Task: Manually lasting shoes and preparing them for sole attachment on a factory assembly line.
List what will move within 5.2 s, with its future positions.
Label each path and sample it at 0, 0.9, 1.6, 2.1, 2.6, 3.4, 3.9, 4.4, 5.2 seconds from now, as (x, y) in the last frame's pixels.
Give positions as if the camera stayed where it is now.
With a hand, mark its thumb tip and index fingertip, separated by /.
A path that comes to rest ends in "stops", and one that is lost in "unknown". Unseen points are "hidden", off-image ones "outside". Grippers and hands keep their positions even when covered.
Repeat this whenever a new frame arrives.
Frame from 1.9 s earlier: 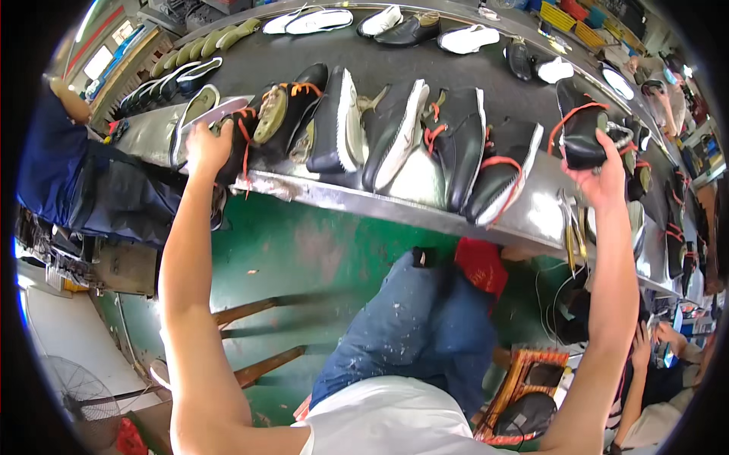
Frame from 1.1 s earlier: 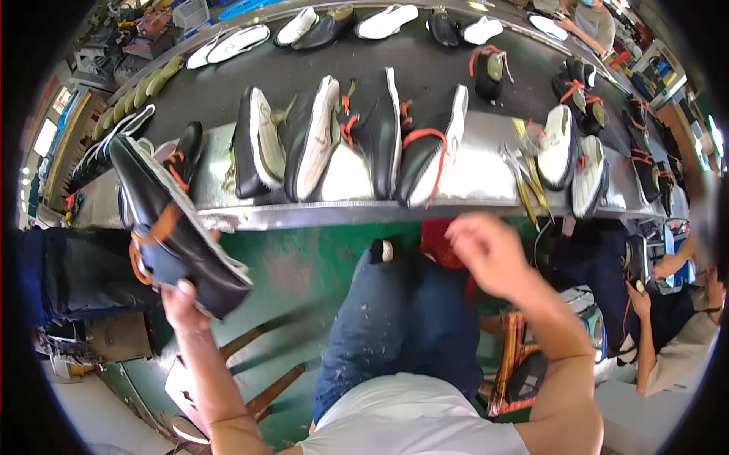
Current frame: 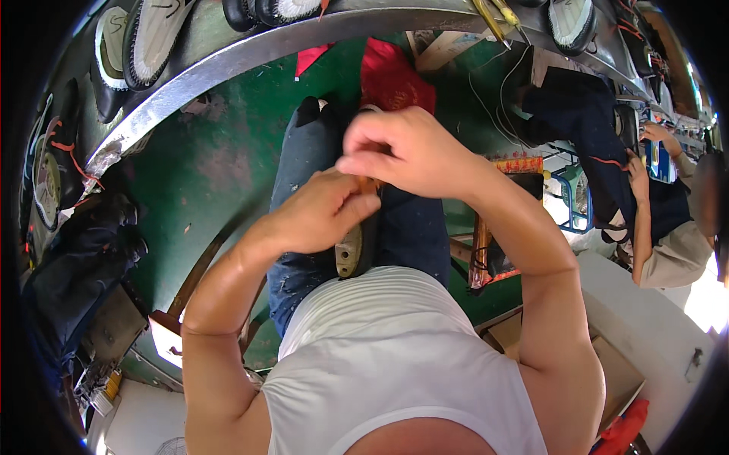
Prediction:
black shoe with orange laces: (358, 216) (355, 193) (353, 211) (358, 201) (355, 201) (355, 193) (356, 181) (505, 81) hidden
black shoe with red laces: (59, 154) (59, 154) (59, 154) (59, 154) (59, 154) (59, 154) (65, 148) (103, 243) (359, 151)
left hand: (368, 189)/(363, 195) (321, 150)/(332, 173) (350, 175)/(355, 197) (351, 197)/(360, 186) (326, 204)/(315, 209) (325, 209)/(316, 207) (64, 176)/(57, 192) (103, 271)/(123, 206) (374, 225)/(323, 157)
right hand: (346, 164)/(359, 154) (400, 226)/(401, 225) (353, 154)/(354, 150) (364, 176)/(352, 171) (401, 188)/(401, 182) (384, 181)/(384, 176) (344, 240)/(380, 167) (563, 138)/(530, 74) unknown

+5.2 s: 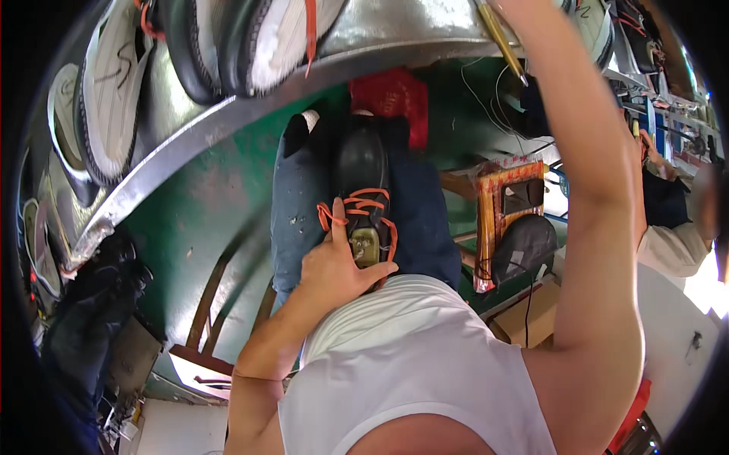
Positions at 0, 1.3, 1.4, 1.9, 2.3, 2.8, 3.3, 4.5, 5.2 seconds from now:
black shoe with red laces: (362, 205) (372, 233) (370, 234) (365, 234) (367, 233) (376, 243) (364, 230) outside outside
left hand: (382, 265)/(322, 201) (357, 220)/(364, 218) (357, 219)/(364, 217) (318, 191)/(321, 212) (310, 234)/(309, 261) (375, 222)/(373, 216) (361, 228)/(364, 221) unknown

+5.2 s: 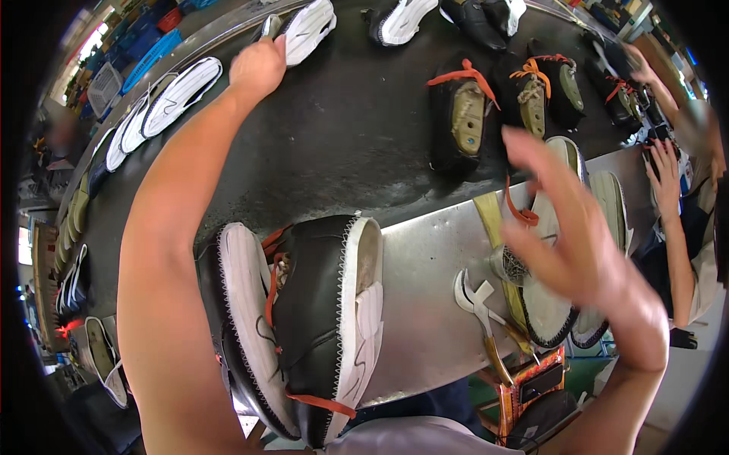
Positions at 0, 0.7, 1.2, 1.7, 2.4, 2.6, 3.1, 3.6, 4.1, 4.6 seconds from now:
black slip-on shoe with white bottom: (269, 28) (179, 88) (101, 316) (122, 341) stops
black slip-on shoe with white bottom: (308, 31) (187, 116) (128, 298) (134, 194) (107, 207) (101, 211) (87, 219) stops
black slip-on shoe with white bottom: (182, 94) (182, 94) (182, 94) (182, 94) (194, 85) (204, 84) (123, 425) (402, 418) (396, 443) outside
lasting pliers with yellow handles: (487, 321) (487, 321) (487, 321) (487, 321) (487, 321) (487, 321) (487, 388) (452, 450) outside outside
left hand: (285, 40)/(268, 53) (160, 104)/(153, 123) (112, 333)/(106, 335) (87, 219)/(99, 233) (173, 105)/(148, 106) (203, 90)/(192, 108) outside/(124, 395) (401, 434)/(377, 420) (404, 434)/(399, 395) outside
right hand: (518, 226)/(518, 136) (471, 352)/(474, 327) (468, 349)/(473, 327) (468, 359)/(480, 321) (463, 376)/(468, 340) (466, 369)/(472, 336) (483, 396)/(476, 362) (452, 445)/(448, 429) (433, 454)/(431, 443) outside

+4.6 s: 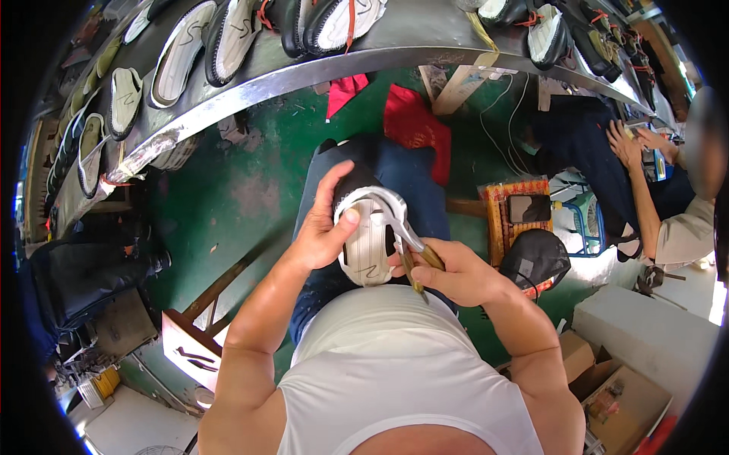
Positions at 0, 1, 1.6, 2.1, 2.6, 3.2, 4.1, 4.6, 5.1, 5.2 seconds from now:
black slip-on shoe with white bottom: (367, 230) (367, 211) (374, 212) (383, 206) (384, 201) (378, 207) (363, 201) (385, 216) (382, 211) (383, 211)
lasting pliers with yellow handles: (408, 241) (400, 185) (405, 186) (402, 218) (390, 231) (414, 189) (450, 203) (406, 222) (409, 222) (412, 210)
left hand: (359, 211)/(350, 166) (361, 174)/(364, 158) (352, 211)/(358, 202) (374, 244)/(352, 205) (346, 194)/(358, 193) (375, 216)/(372, 183) (385, 152)/(366, 133) (372, 220)/(362, 219) (378, 216)/(366, 187) (379, 215)/(365, 186)
right hand: (412, 270)/(394, 258) (400, 215)/(411, 201) (402, 212)/(413, 202) (427, 232)/(417, 209) (406, 249)/(412, 236) (427, 212)/(436, 213) (445, 230)/(441, 220) (423, 243)/(422, 240) (422, 238)/(422, 224) (424, 227)/(426, 211)

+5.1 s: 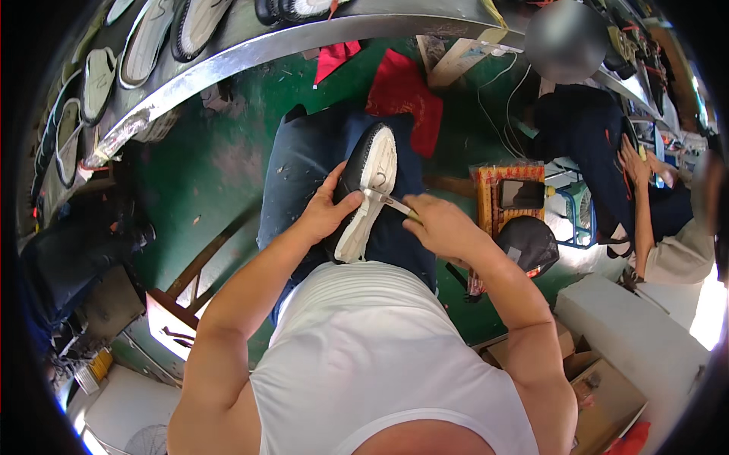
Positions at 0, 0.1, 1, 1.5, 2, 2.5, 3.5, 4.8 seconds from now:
black slip-on shoe with white bottom: (97, 84) (97, 84) (97, 84) (97, 84) (97, 84) (97, 84) (262, 175) (343, 211)
black slip-on shoe with white bottom: (366, 191) (367, 190) (369, 192) (371, 189) hidden outside outside hidden
lasting pliers with yellow handles: (394, 205) (397, 192) (392, 200) (385, 202) (416, 187) (426, 186) (416, 187) (412, 209)
left hand: (362, 195)/(351, 163) (363, 194)/(349, 161) (362, 229)/(339, 183) (366, 216)/(344, 173) outside outside (257, 177)/(260, 169) (329, 185)/(327, 143)
right hand: (406, 222)/(408, 206) (410, 210)/(413, 193) (398, 216)/(407, 210) (396, 217)/(408, 219) (423, 189)/(410, 206) (434, 182)/(418, 204) (411, 192)/(407, 197) (415, 248)/(405, 234)

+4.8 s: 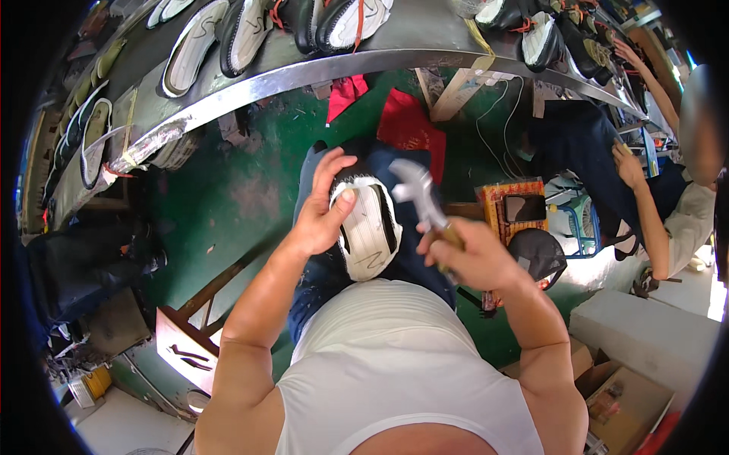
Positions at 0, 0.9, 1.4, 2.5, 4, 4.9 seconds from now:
black slip-on shoe with white bottom: (364, 222) (368, 217) (365, 218) (392, 215) (387, 210) (380, 194)
lasting pliers with yellow handles: (428, 210) (406, 229) (391, 200) (430, 188) (425, 197) (448, 207)
left hand: (354, 192)/(351, 158) (356, 190)/(352, 157) (352, 186)/(352, 158) (367, 231)/(370, 186) (375, 220)/(371, 190) (352, 239)/(341, 179)
right hand: (434, 244)/(423, 235) (414, 237)/(393, 242) (397, 223)/(398, 211) (415, 218)/(430, 203) (439, 216)/(448, 211) (453, 209)/(440, 220)

